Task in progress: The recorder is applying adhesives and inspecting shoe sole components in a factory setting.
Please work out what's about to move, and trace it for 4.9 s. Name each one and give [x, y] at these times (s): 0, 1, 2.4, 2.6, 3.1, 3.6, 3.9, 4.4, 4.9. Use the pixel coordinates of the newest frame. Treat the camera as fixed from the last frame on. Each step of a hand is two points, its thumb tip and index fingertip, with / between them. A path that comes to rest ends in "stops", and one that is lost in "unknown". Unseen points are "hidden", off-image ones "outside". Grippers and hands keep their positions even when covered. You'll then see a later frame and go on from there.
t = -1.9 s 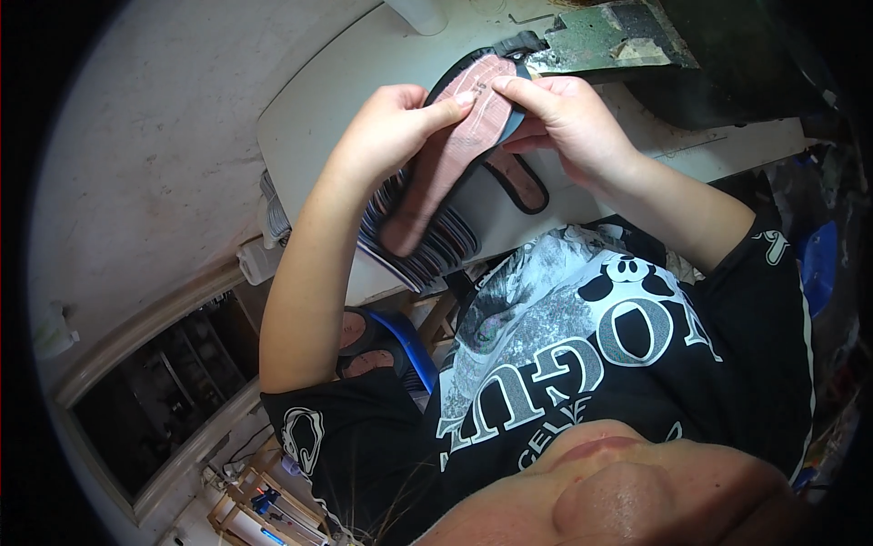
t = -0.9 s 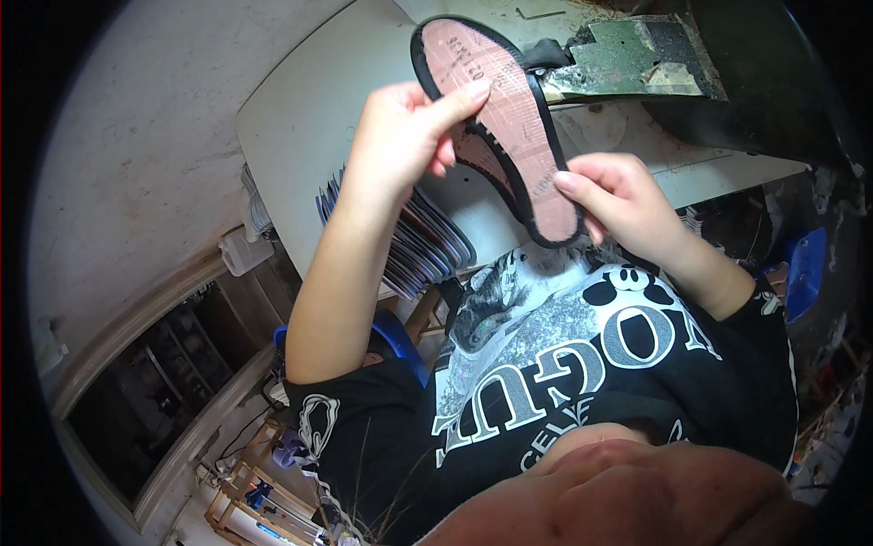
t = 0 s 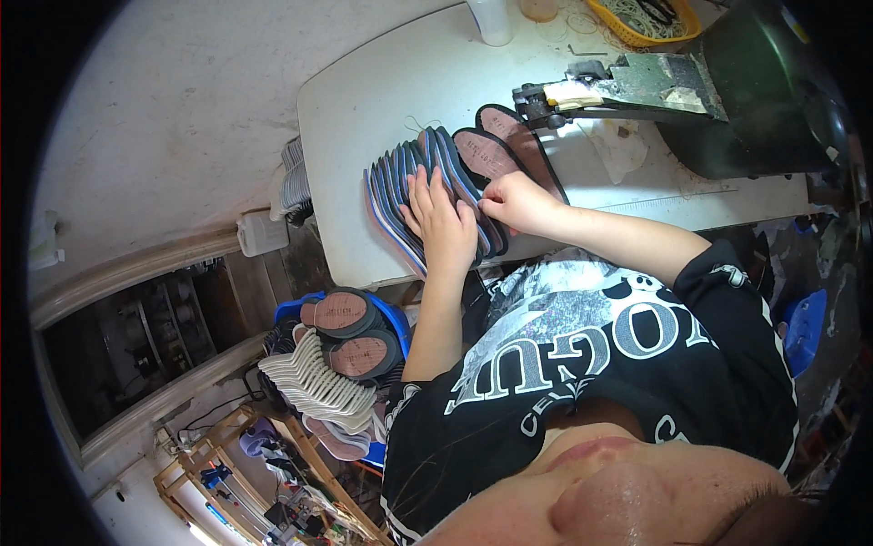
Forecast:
pink insole with dark edging: [465, 188] [516, 151] [539, 98] [537, 99] [507, 136] [550, 176] [580, 151] [559, 113] [554, 112]
left hand: [462, 204]/[437, 171] [517, 122]/[476, 100] [541, 86]/[546, 39] [537, 94]/[522, 64] [547, 108]/[512, 104] [565, 108]/[531, 140] [557, 91]/[516, 128] [555, 81]/[530, 73] [556, 104]/[527, 86]
right hand: [484, 204]/[492, 213] [551, 163]/[558, 179] [567, 109]/[540, 144] [571, 105]/[539, 140] [581, 110]/[555, 140] [579, 120]/[567, 144] [612, 215]/[592, 201] [572, 131]/[556, 128] [573, 167]/[560, 176]

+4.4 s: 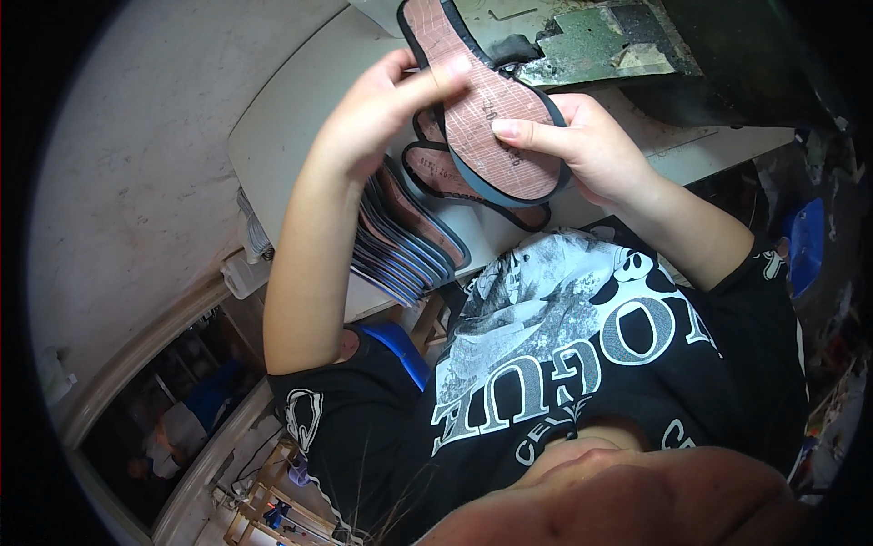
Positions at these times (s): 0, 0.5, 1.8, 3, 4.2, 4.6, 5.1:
pink insole with dark edging: [484, 106] [478, 108] [431, 90] [502, 134] [462, 150] stops
left hand: [466, 72]/[442, 62] [475, 101]/[442, 79] [431, 77]/[423, 64] [479, 89]/[455, 136] [362, 225]/[339, 229] [337, 246]/[335, 239] [339, 253]/[323, 250]
right hand: [502, 131]/[485, 126] [514, 173]/[505, 180] [483, 71]/[463, 98] [512, 110]/[500, 126] [509, 176]/[524, 172] [498, 189]/[502, 177] [493, 194]/[486, 156]

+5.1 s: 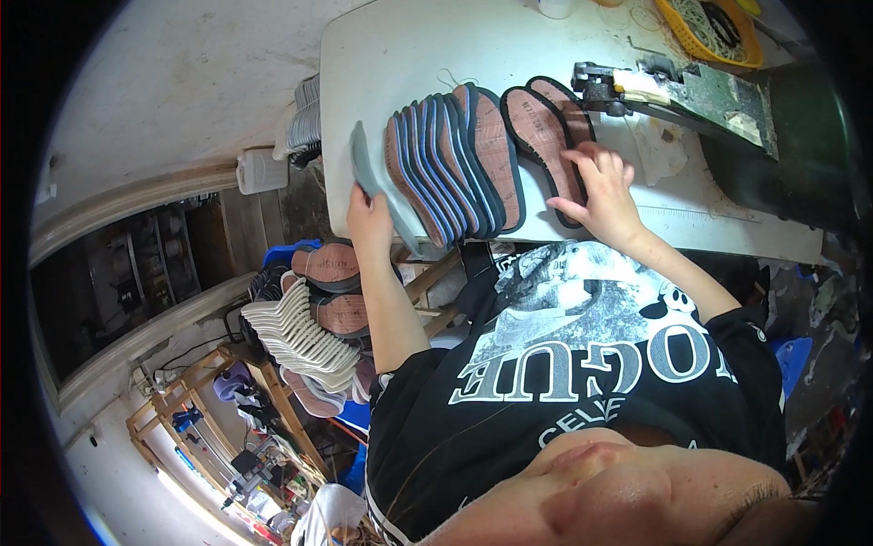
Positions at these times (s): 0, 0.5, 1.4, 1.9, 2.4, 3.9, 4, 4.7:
pink insole with dark edging: [548, 147] [544, 135] [581, 133] stops
pink insole with dark edging: [496, 158] [496, 158] [500, 148] [576, 159] [582, 126] [584, 129] [585, 129] [607, 91]
pink insole with pale gray face: [382, 194] [419, 173] stops
left hand: [381, 193]/[364, 185] [488, 172]/[482, 135] [496, 145]/[460, 124] [574, 123]/[524, 77] [532, 49]/[528, 39] [548, 54]/[542, 51] [549, 53]/[542, 50] [555, 17]/[543, 21]
right hand: [560, 197]/[569, 161] [560, 160]/[553, 145] [529, 220]/[512, 171] [607, 164]/[598, 180] [601, 205]/[580, 201] [654, 93]/[615, 111] [658, 94]/[618, 112] [637, 156]/[609, 167]

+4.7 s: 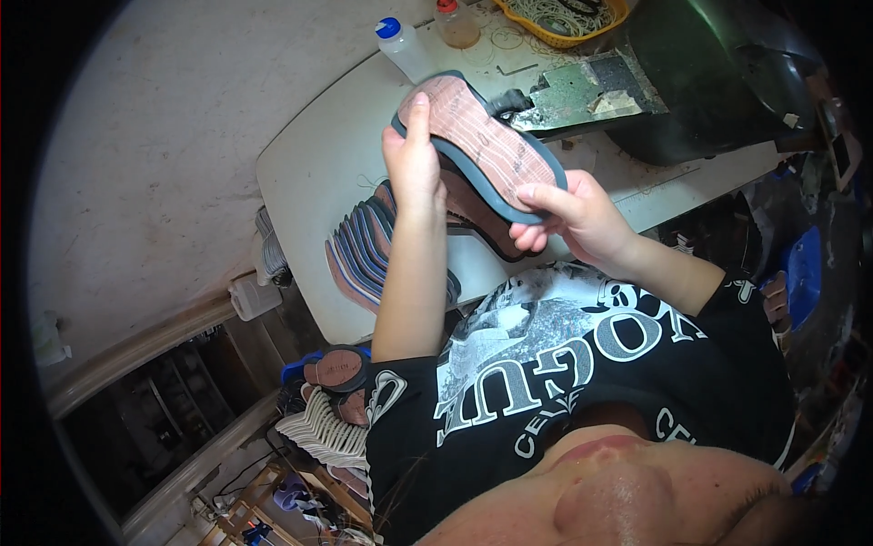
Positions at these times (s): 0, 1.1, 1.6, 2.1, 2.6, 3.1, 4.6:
pink insole with dark edging: [480, 147] [486, 170] [466, 218] [517, 181] [480, 149] [482, 145] [459, 194]
left hand: [420, 97]/[417, 100] [502, 166]/[470, 147] [485, 141]/[467, 172] [479, 122]/[451, 167] [464, 121]/[450, 113] [479, 141]/[447, 117] [473, 156]/[451, 171]
right hand: [524, 193]/[511, 210] [532, 177]/[503, 199] [500, 143]/[489, 160] [562, 222]/[546, 215] [507, 159]/[494, 165] [499, 195]/[491, 205] [500, 139]/[487, 161]

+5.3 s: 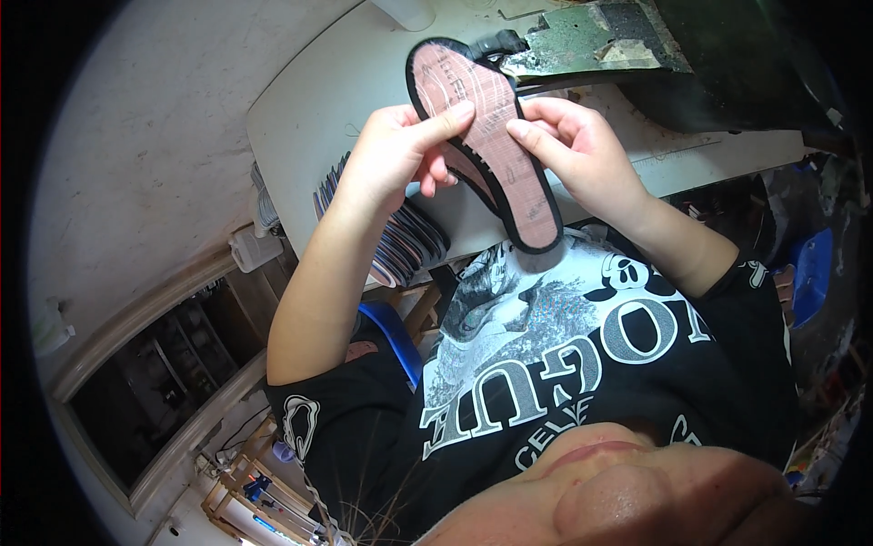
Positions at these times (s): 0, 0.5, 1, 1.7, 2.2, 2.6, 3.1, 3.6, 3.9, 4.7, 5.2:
pink insole with dark edging: [488, 139] [400, 226] [315, 325] [302, 324] [287, 299] [423, 155] [440, 133] [276, 320] [328, 414] [226, 484] [376, 221]
left hand: [473, 114]/[460, 145] [419, 165]/[420, 143] [473, 195]/[434, 151] [483, 195]/[459, 159] [411, 145]/[397, 121] [458, 107]/[460, 123] [448, 52]/[439, 75] [404, 175]/[378, 88] [483, 187]/[416, 127] [420, 224]/[374, 151] [429, 200]/[402, 195]
right hand: [513, 126]/[500, 130] [478, 195]/[483, 189] [495, 166]/[494, 164] [492, 165]/[490, 154] [507, 213]/[486, 202] [537, 216]/[516, 205] [530, 138]/[523, 159] [502, 215]/[496, 191] [468, 221]/[438, 155] [493, 222]/[475, 184] [486, 197]/[475, 172]

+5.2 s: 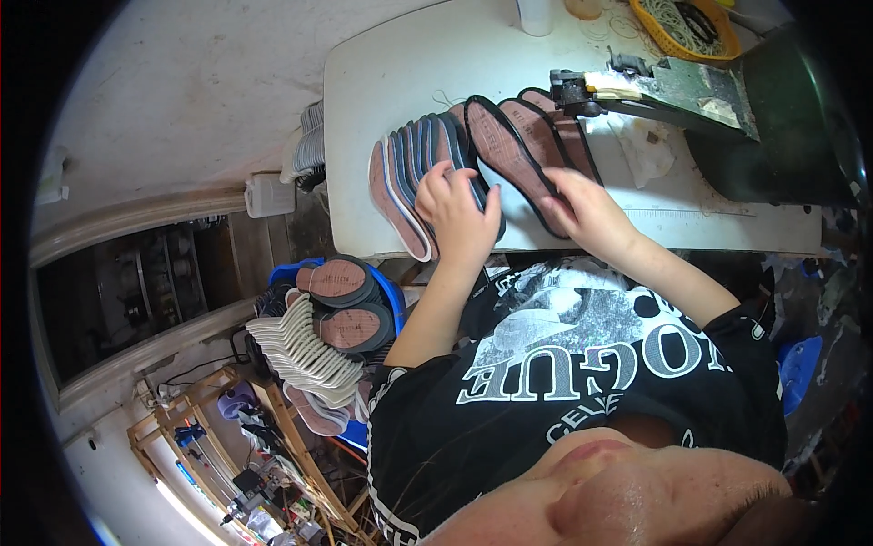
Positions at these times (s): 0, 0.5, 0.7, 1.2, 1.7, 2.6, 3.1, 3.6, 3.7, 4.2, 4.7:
pink insole with dark edging: [516, 160] [508, 151] [576, 192] stops
pink insole with dark edging: [464, 150] [457, 158] [457, 159] [474, 164] [540, 183] [586, 128] [625, 144] [605, 120] [607, 114] [624, 77] [630, 49]
left hand: [494, 192]/[470, 178] [472, 189]/[464, 197] [471, 185]/[462, 192] [465, 181]/[456, 176] [511, 149]/[518, 118] [523, 72]/[515, 56] [564, 76]/[564, 59] [528, 62]/[519, 57] [537, 58]/[530, 55] [544, 33]/[533, 40] [577, 79]/[583, 45]
right hand: [552, 204]/[548, 180] [533, 206]/[524, 184] [491, 215]/[489, 193] [517, 199]/[512, 193] [596, 189]/[538, 168] [623, 132]/[576, 159] [600, 143]/[583, 156] [609, 100]/[589, 131] [621, 101]/[594, 127] [626, 163]/[597, 190] [607, 106]/[573, 132]

